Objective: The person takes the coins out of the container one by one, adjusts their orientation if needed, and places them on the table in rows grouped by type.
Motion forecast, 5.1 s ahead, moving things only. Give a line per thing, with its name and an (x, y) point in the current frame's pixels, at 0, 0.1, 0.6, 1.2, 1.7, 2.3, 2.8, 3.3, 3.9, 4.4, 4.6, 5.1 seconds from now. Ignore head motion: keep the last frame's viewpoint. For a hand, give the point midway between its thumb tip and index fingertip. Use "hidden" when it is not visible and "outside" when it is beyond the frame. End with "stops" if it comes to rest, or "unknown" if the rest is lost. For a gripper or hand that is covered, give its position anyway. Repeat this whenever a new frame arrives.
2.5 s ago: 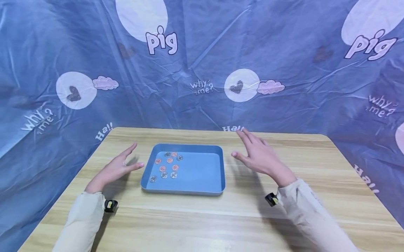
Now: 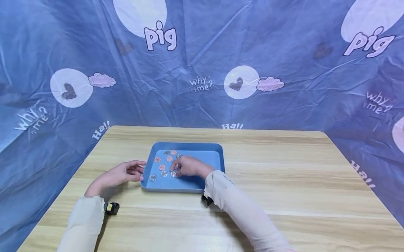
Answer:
silver coin: (174, 174) (174, 173) (175, 173) (176, 175) (181, 168) (203, 151) (225, 150) (232, 155) stops
right hand: (176, 177) (177, 177) (178, 177) (179, 178) (183, 169) (206, 152) (229, 150) (236, 156) (239, 157) (240, 158) (240, 156) (226, 145)

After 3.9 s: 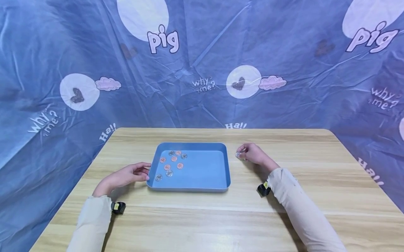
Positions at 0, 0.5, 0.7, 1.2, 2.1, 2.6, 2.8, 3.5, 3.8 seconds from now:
right hand: (243, 156) (243, 157) (243, 156) (229, 144) (185, 155) (182, 163) (182, 164) (181, 166) (182, 168)

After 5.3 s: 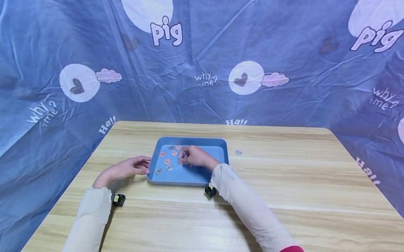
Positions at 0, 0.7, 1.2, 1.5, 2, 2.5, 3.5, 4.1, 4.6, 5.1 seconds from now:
copper coin: (181, 161) (184, 154) (207, 152) (223, 154) (236, 159) (241, 164) stops
right hand: (182, 162) (188, 154) (211, 154) (227, 156) (241, 162) (246, 166) (243, 168) (246, 166) (241, 161) (204, 160)

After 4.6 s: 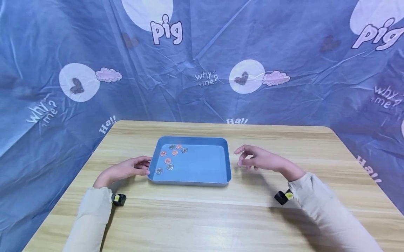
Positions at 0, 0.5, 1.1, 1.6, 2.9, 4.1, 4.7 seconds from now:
right hand: (242, 160) (205, 160) (175, 155) (168, 160) (171, 170) stops

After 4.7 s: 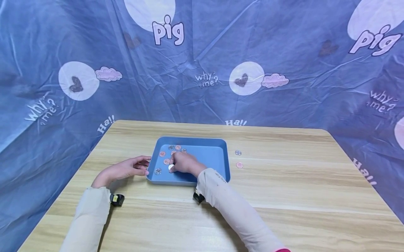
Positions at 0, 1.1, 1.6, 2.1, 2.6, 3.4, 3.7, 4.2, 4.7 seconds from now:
silver coin: (171, 168) (191, 153) (219, 143) (242, 143) (247, 149) (247, 151) stops
right hand: (173, 171) (192, 155) (221, 145) (244, 144) (252, 150) (250, 153) (250, 153) (251, 154) (254, 144)

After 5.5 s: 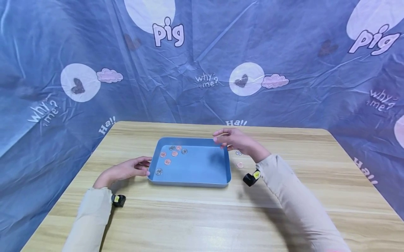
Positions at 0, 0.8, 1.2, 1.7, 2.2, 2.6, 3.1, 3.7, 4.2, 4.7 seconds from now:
silver coin: (159, 172) (159, 172) (159, 172) (159, 172) (159, 172) (158, 173) (159, 174) (162, 171) (172, 167) (193, 162)
right hand: (217, 139) (170, 156) (161, 166) (161, 172) (161, 174) (161, 176) (163, 176) (164, 173) (172, 169) (195, 163)

